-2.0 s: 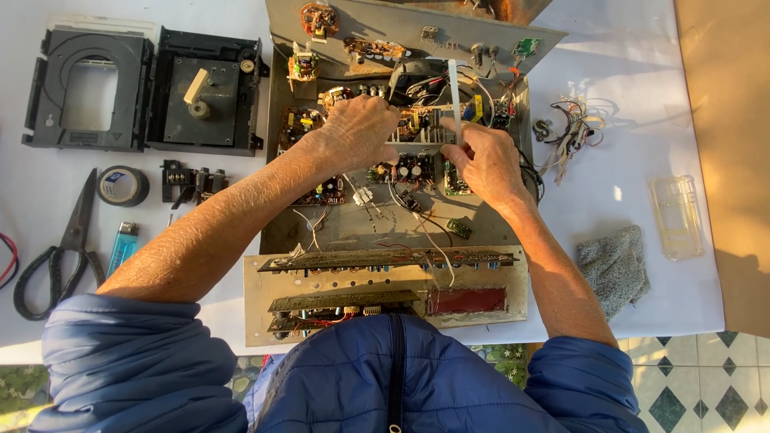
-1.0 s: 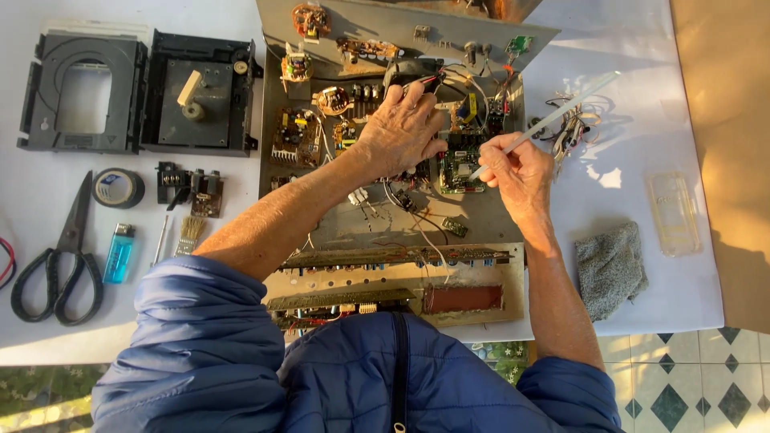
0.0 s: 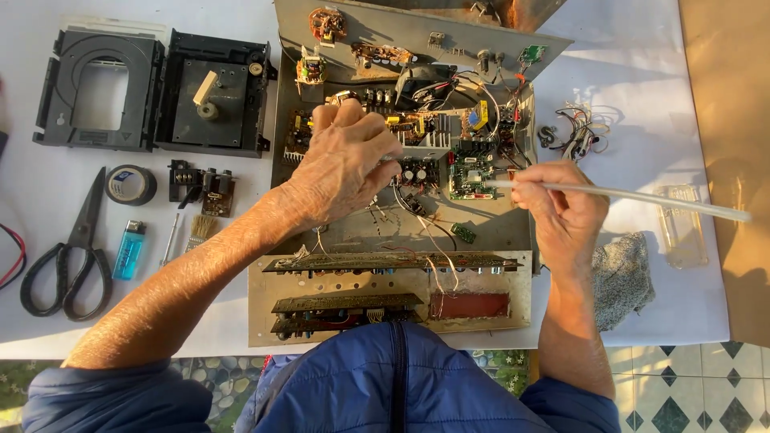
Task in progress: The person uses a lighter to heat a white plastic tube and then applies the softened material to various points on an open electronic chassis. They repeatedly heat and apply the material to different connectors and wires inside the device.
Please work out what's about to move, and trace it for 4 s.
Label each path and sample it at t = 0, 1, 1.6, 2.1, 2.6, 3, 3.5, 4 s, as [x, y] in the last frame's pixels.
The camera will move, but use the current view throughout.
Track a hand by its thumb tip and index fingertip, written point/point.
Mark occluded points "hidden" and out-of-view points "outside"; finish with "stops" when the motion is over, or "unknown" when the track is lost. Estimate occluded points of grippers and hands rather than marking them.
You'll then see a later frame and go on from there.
white translucent plastic glue stick: [614, 194] [493, 138] [493, 147] [489, 163] [489, 165] [522, 165] [463, 190] [450, 189]
left hand: [396, 166]/[391, 160] [397, 151]/[406, 154] [397, 150]/[408, 151] [398, 152]/[408, 151] [399, 157]/[402, 159] [396, 141]/[401, 143] [393, 152]/[406, 149] [399, 150]/[406, 147]
right hand: [521, 181]/[516, 177] [455, 147]/[450, 151] [459, 154]/[453, 158] [460, 169]/[454, 171] [450, 173]/[446, 173] [473, 168]/[469, 165] [431, 188]/[425, 190] [422, 189]/[415, 184]

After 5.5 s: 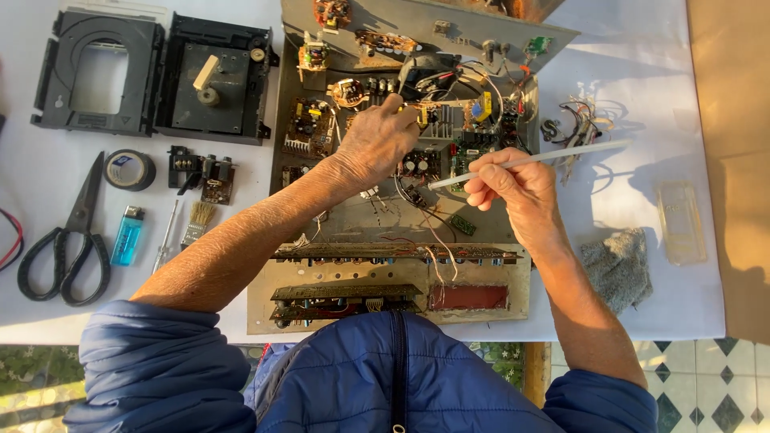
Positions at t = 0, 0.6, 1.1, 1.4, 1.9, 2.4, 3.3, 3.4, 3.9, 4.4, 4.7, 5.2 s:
white translucent plastic glue stick: [528, 160] [526, 167] [586, 202] [593, 228] [618, 256] [605, 259] [561, 239] [565, 236] [551, 223] [540, 215] [532, 217] [531, 232]
blue lighter: [128, 236] [128, 236] [128, 236] [130, 232] [133, 228] [124, 230] [414, 217] [416, 215] [415, 205] [414, 201] stops
left hand: [391, 142]/[402, 142] [398, 128]/[395, 140] [335, 133]/[330, 128] [107, 185]/[105, 202] [135, 232]/[126, 226] [126, 233]/[118, 226] [441, 210]/[436, 219] [448, 207]/[434, 216] [439, 197]/[429, 200] [433, 201]/[427, 195] stops
right hand: [482, 167]/[472, 166] [505, 171]/[488, 173] [551, 205]/[543, 221] [581, 221]/[579, 216] [584, 229]/[580, 226] [575, 239]/[571, 231] [530, 223]/[524, 218] [540, 222]/[532, 215] [533, 213]/[524, 210] [526, 204]/[515, 199] [513, 208]/[505, 202] [494, 222]/[489, 213]

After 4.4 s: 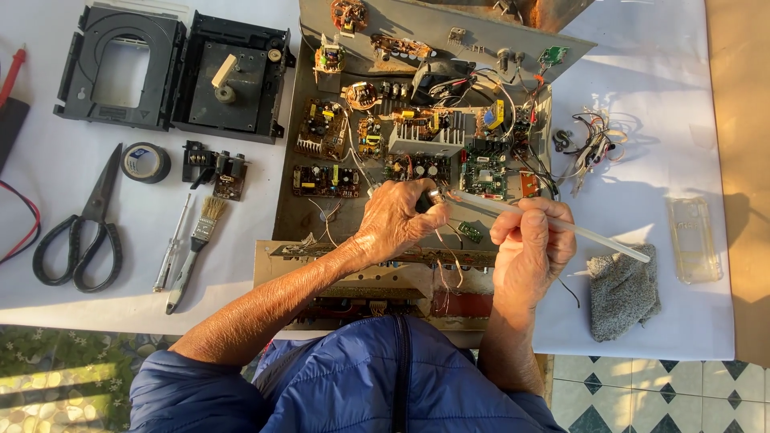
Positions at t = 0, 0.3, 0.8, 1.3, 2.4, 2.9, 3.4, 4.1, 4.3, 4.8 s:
white translucent plastic glue stick: [551, 221] [543, 223] [541, 238] [535, 261] [620, 258] [604, 234] [526, 185] [516, 171] [513, 167] [519, 156]
blue lighter: [425, 202] [425, 200] [423, 199] [424, 198] [141, 217] [145, 220] [143, 227] stops
left hand: [444, 203]/[438, 198] [445, 202]/[437, 197] [447, 205]/[436, 197] [448, 206]/[434, 196] [154, 217]/[134, 212] [159, 216]/[125, 205] [419, 148]/[431, 134] [426, 144]/[437, 144] [430, 144]/[437, 144] [435, 141]/[438, 143]
right hand: [538, 210]/[526, 204] [524, 214]/[516, 208] [504, 226]/[499, 217] [495, 235]/[490, 228] [597, 237]/[592, 230] [573, 215]/[570, 207] [488, 184]/[484, 175] [483, 168]/[479, 164] [482, 163]/[478, 160] [488, 151]/[482, 150]

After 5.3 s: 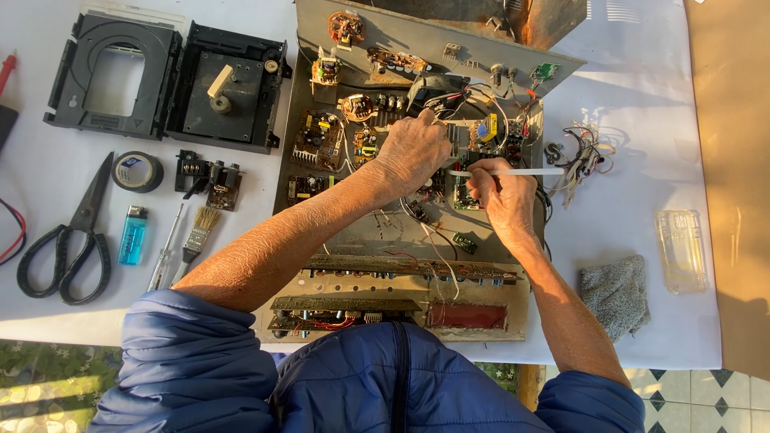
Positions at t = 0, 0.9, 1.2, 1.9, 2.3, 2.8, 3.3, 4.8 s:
white translucent plastic glue stick: [507, 172] [500, 188] [499, 189] [497, 187] [487, 204] [492, 192] [499, 186] [507, 172]
right hand: [473, 169]/[470, 171] [455, 186]/[456, 182] [457, 190]/[455, 188] [458, 189]/[459, 187] [449, 200]/[449, 200] [458, 192]/[458, 188] [461, 183]/[461, 180] [466, 169]/[461, 168]

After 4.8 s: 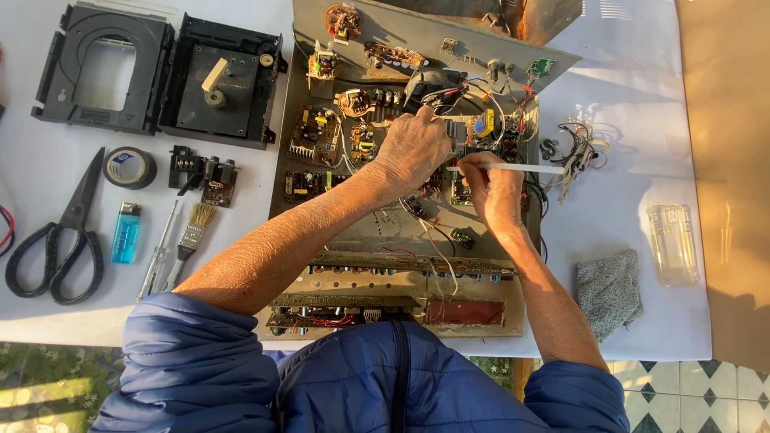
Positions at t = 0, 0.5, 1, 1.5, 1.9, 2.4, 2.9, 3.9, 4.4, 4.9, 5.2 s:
white translucent plastic glue stick: [505, 167] [504, 173] [500, 177] [515, 175] [510, 192] [497, 181] [500, 160] [503, 155] [505, 170] [510, 178] [506, 180]
right hand: [464, 165]/[459, 164] [463, 174]/[458, 170] [463, 184]/[461, 179] [466, 178]/[464, 175] [467, 201]/[464, 199] [453, 187]/[450, 184] [455, 166]/[451, 161] [456, 156]/[453, 154] [459, 166]/[456, 163] [460, 178]/[460, 175] [457, 183]/[455, 180]

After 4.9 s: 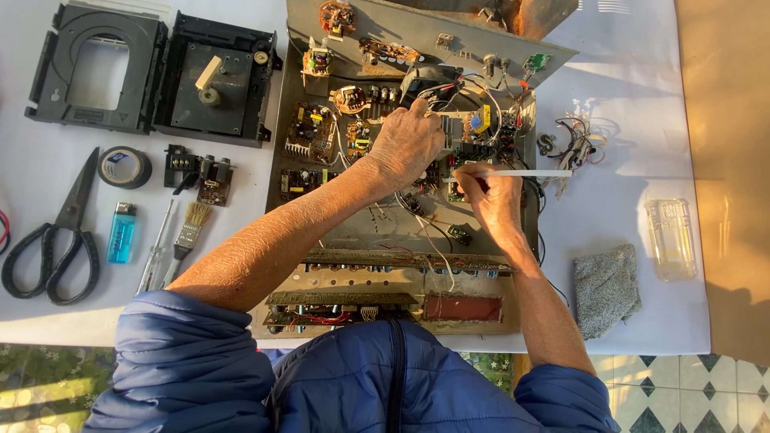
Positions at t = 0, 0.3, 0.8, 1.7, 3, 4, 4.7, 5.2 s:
white translucent plastic glue stick: [508, 173] [504, 175] [526, 172] [514, 174] [386, 147] [374, 151] [386, 136] [381, 144]
left hand: [422, 146]/[430, 145] [423, 146]/[429, 145] [409, 149]/[420, 148] [420, 148]/[410, 152] [344, 200]/[339, 196] [342, 202]/[338, 197] [342, 206]/[338, 201] [344, 197]/[340, 194]
right hand: [458, 173]/[458, 171] [455, 179]/[453, 176] [485, 180]/[473, 182] [455, 191]/[459, 184] [374, 161]/[374, 158] [364, 160]/[381, 162] [367, 152]/[376, 153] [368, 157]/[374, 159]

